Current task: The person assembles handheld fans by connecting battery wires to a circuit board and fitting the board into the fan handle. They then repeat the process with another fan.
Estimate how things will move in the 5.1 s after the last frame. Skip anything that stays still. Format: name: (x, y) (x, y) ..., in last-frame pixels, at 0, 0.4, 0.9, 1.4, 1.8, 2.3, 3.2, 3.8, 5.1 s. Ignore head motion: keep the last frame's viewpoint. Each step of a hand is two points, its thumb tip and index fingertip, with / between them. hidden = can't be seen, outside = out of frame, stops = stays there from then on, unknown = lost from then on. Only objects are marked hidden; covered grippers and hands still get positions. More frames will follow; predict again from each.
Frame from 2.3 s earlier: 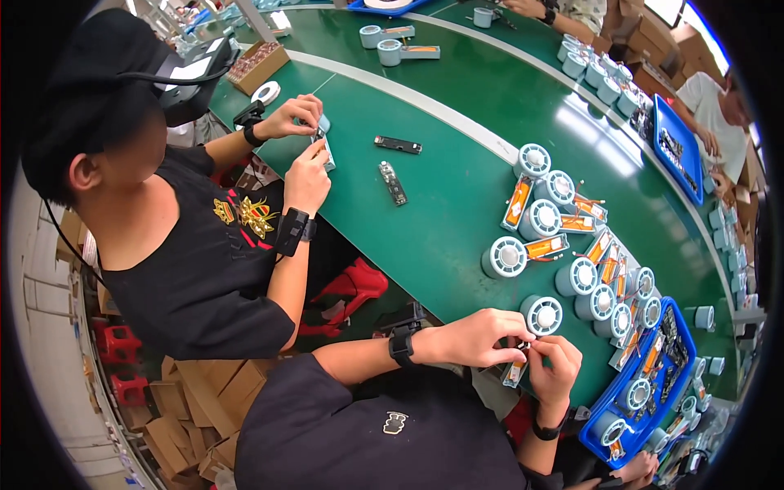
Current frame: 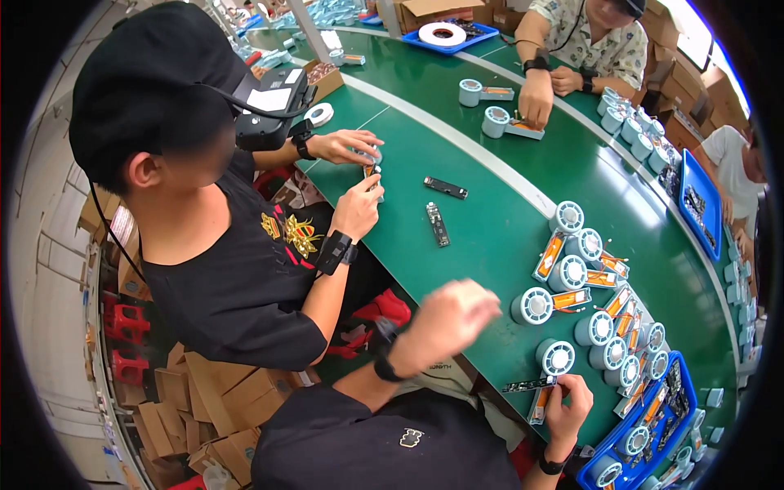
narrow black circuit board: (529, 385) (534, 378) (535, 378) (535, 380) (534, 381) (548, 381) (545, 393) (548, 391) (555, 380)
left hand: (492, 312)/(491, 302) (419, 242)/(409, 241) (420, 231)/(409, 236) (430, 241)/(416, 238) (450, 268)/(433, 262) (411, 338)/(408, 331) (473, 416)/(481, 406) (545, 404)/(555, 376) (555, 393)/(560, 373)
right hand: (555, 384)/(557, 381) (562, 384)/(563, 380) (563, 386)/(564, 381) (563, 385)/(564, 382) (561, 387)/(564, 383) (574, 386)/(574, 381) (571, 390)/(571, 384) (557, 390)/(560, 387) (557, 391)/(562, 396)

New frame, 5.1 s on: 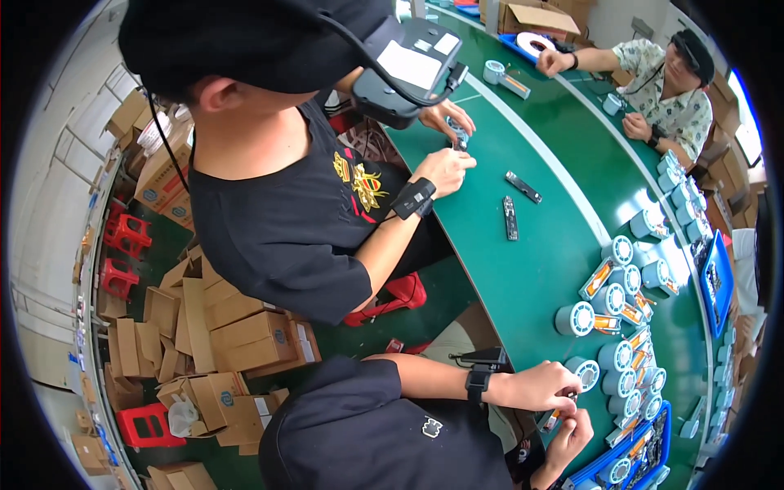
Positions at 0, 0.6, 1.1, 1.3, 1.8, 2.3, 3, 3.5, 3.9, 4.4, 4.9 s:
light blue handheld fan with orange battery: (581, 380) (561, 408) (564, 419) (562, 418) (568, 405) (578, 385) (576, 382) (574, 388) (577, 382) (580, 379) (578, 370)
narrow black circuit board: (568, 398) (582, 407) (581, 403) (582, 404) (575, 402) stops
left hand: (568, 409)/(576, 392) (577, 400)/(585, 396) (576, 405)/(577, 396) (577, 406)/(576, 397) (565, 395)/(568, 392) (560, 400)/(567, 391) (556, 392)/(567, 387) (568, 398)/(573, 393) stops
right hand: (566, 409)/(569, 415) (581, 413)/(579, 415) (580, 408)/(585, 404) (579, 405)/(581, 398) (575, 407)/(578, 397) (570, 410)/(578, 398) (565, 408)/(576, 395) (571, 406)/(578, 394) (571, 404)/(577, 392) (567, 410)/(579, 393) (573, 410)/(586, 393)

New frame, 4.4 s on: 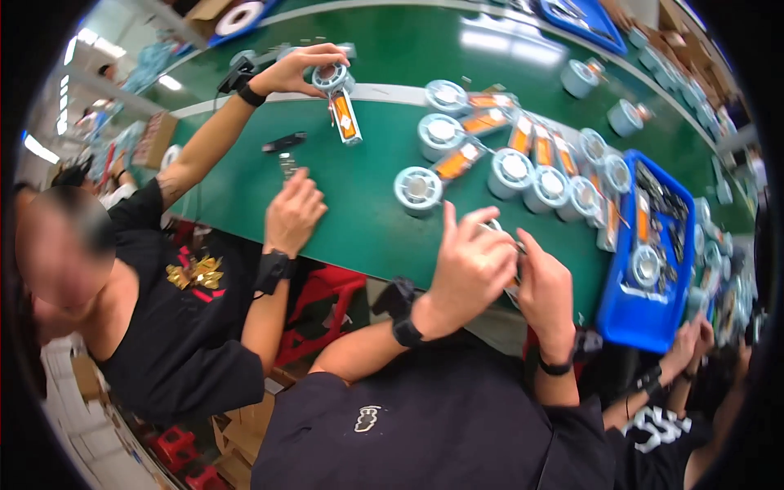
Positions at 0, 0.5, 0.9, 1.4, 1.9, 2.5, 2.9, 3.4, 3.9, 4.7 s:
narrow black circuit board: (519, 250) (525, 253) (526, 273) (526, 259) (531, 259) (535, 259) (538, 260) (541, 258) (523, 265) hidden
left hand: (512, 262)/(510, 258) (516, 255)/(509, 249) (521, 256)/(516, 249) (515, 260)/(510, 254) (510, 264)/(505, 265) (526, 262)/(524, 261) (451, 230)/(445, 215) (354, 192)/(328, 166) (502, 277)/(500, 268) (513, 266)/(511, 258)
right hand: (526, 264)/(522, 238) (534, 257)/(530, 231) (536, 260)/(534, 232) (525, 263)/(529, 234) (530, 267)/(528, 241) (537, 269)/(531, 256) (541, 262)/(535, 247) (542, 263)/(538, 248) (526, 268)/(524, 252) (525, 263)/(523, 245)

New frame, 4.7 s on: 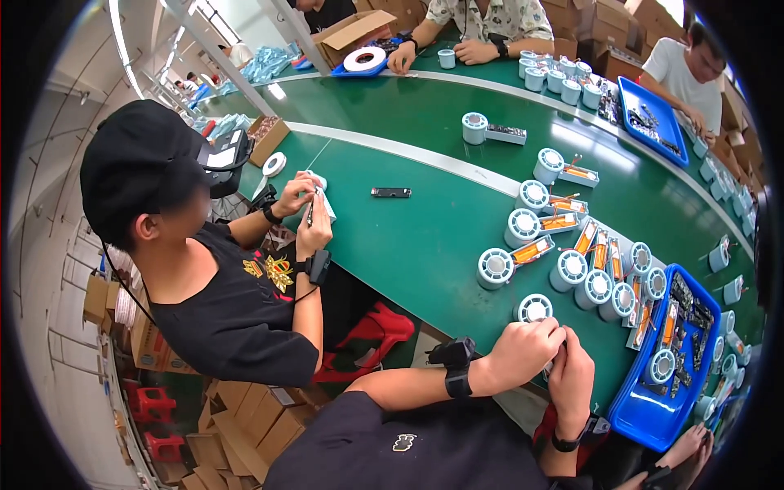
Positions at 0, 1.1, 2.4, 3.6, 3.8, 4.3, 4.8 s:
narrow black circuit board: hidden hidden hidden (562, 347) (563, 348) (555, 339) (551, 335)
left hand: (551, 345)/(551, 338) (558, 347)/(564, 335) (565, 332)/(564, 327) (547, 332)/(551, 327) (546, 333)/(553, 327) (541, 329)/(545, 313) (535, 327)/(553, 297)
right hand: (561, 345)/(563, 331) (567, 345)/(566, 329) (579, 330)/(582, 323) (553, 344)/(559, 337) (555, 344)/(560, 336) (550, 345)/(556, 334) (547, 348)/(554, 334)

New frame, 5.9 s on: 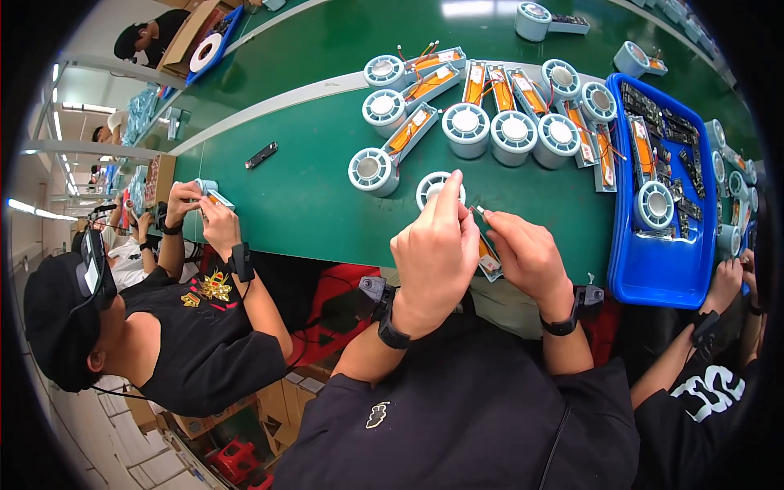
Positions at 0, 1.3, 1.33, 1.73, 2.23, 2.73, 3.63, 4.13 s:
narrow black circuit board: (484, 214) (503, 231) (500, 225) (515, 227) (486, 226) (485, 230) stops
left hand: (465, 218)/(458, 176) (465, 235)/(462, 228) (470, 234)/(465, 228) (478, 233)/(470, 233) (467, 234)/(465, 226) (469, 236)/(461, 237) (461, 234)/(453, 233) (455, 237)/(458, 228)
right hand: (492, 235)/(486, 215) (513, 239)/(505, 226) (514, 238)/(506, 226) (518, 233)/(510, 223) (497, 236)/(491, 226) (494, 240)/(490, 230) (497, 246)/(490, 231) (495, 249)/(487, 233)

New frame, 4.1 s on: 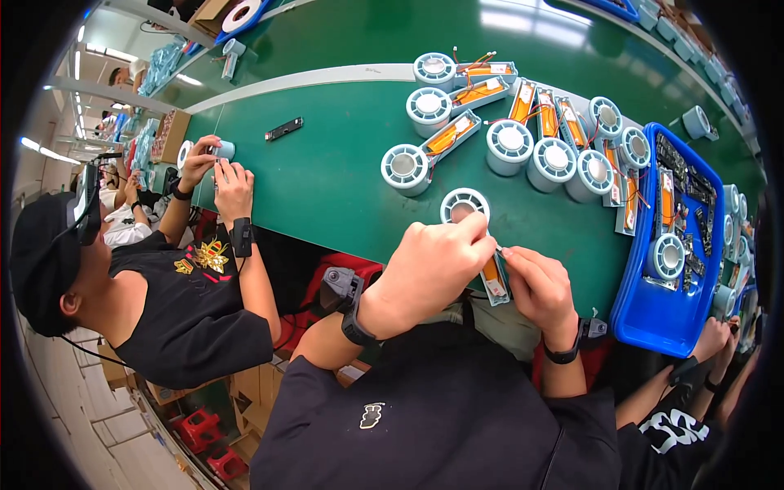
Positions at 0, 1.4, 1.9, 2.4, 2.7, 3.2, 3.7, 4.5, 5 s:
narrow black circuit board: (501, 252) (512, 251) (509, 251) (509, 251) (520, 257) (546, 257) (535, 259) (539, 259) (534, 266)
left hand: (475, 251)/(481, 242) (488, 255)/(488, 246) (491, 249)/(479, 252) (486, 257)/(482, 253) (487, 263)/(486, 255) (496, 251)/(490, 248) (498, 251)/(488, 252) (498, 250)/(497, 246) (489, 255)/(492, 246)
right hand: (510, 268)/(507, 252) (519, 259)/(516, 250) (515, 262)/(514, 253) (516, 263)/(512, 251) (527, 265)/(522, 255) (541, 258)/(537, 248) (530, 257)/(528, 248) (533, 255)/(531, 245) (529, 263)/(526, 254)

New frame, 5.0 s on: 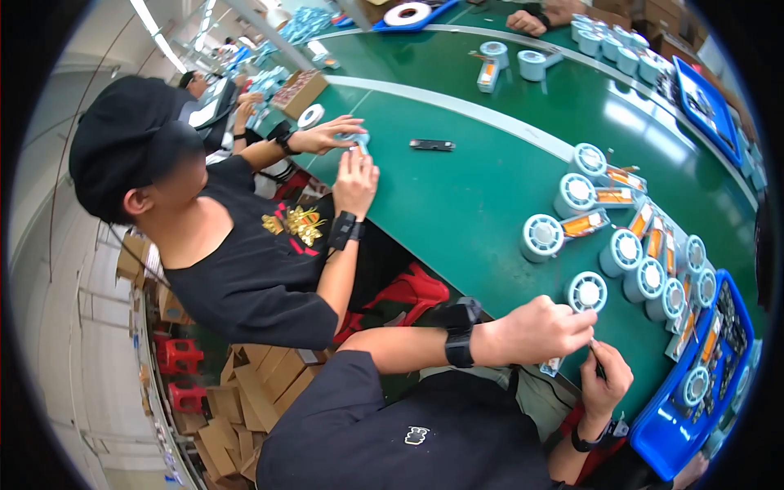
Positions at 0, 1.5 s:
left hand: (571, 335)/(578, 328) (581, 323)/(595, 314)

